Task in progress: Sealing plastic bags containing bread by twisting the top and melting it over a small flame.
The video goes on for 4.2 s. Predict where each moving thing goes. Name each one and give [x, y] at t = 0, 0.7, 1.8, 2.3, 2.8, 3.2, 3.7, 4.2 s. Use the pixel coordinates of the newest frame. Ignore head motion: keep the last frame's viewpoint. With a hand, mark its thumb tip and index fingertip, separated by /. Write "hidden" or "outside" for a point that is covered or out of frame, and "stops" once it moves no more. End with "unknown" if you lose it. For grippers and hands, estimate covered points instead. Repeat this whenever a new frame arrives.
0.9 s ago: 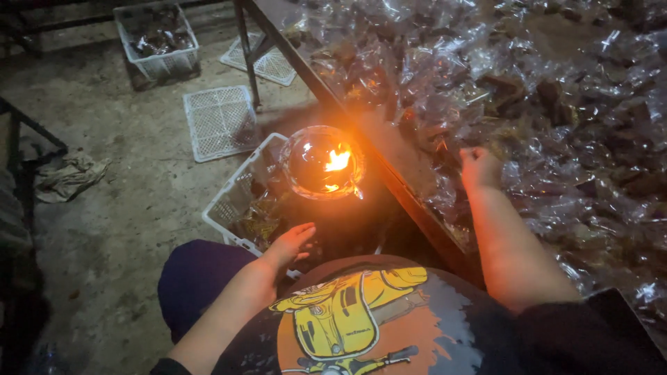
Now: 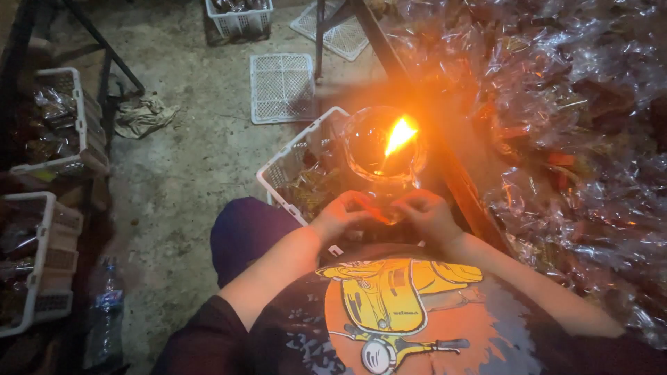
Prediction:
clear plastic bag of bread: [384, 211] [389, 219] [375, 214] [399, 196] [384, 209] [372, 220] hidden hidden
left hand: [374, 217]/[370, 201] [371, 210]/[369, 210] [399, 231]/[385, 209] [350, 184]/[354, 176] [377, 216]/[378, 221] [370, 209]/[370, 205] [360, 211]/[355, 204] [357, 213]/[359, 208]
right hand: [394, 204]/[396, 207] [395, 208]/[405, 201] [373, 202]/[377, 213] [395, 175]/[396, 180] [387, 187]/[389, 198] [402, 189]/[402, 199] [564, 175]/[566, 173] [627, 140]/[654, 148]

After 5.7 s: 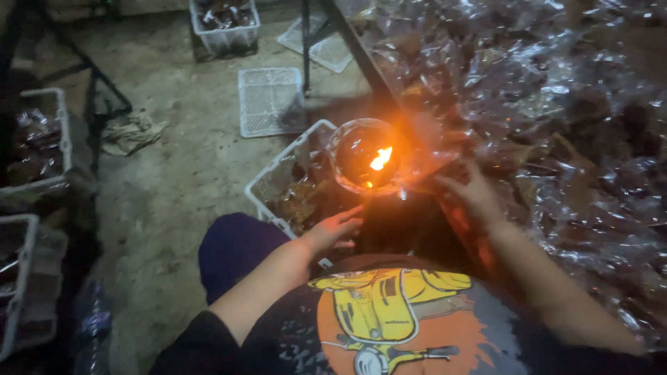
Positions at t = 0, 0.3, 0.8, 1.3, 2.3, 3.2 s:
clear plastic bag of bread: [435, 173] [370, 218] [368, 219] [364, 218] [368, 217] [380, 221]
left hand: [361, 221]/[360, 208] [361, 227]/[358, 206] [357, 215]/[351, 211] [354, 212]/[340, 195] [355, 210]/[348, 200] [382, 246]/[368, 221]
right hand: [432, 172]/[437, 162] [378, 213]/[379, 210] [365, 207]/[371, 199] [379, 209]/[384, 207] [374, 215]/[372, 210] [381, 191]/[380, 203]

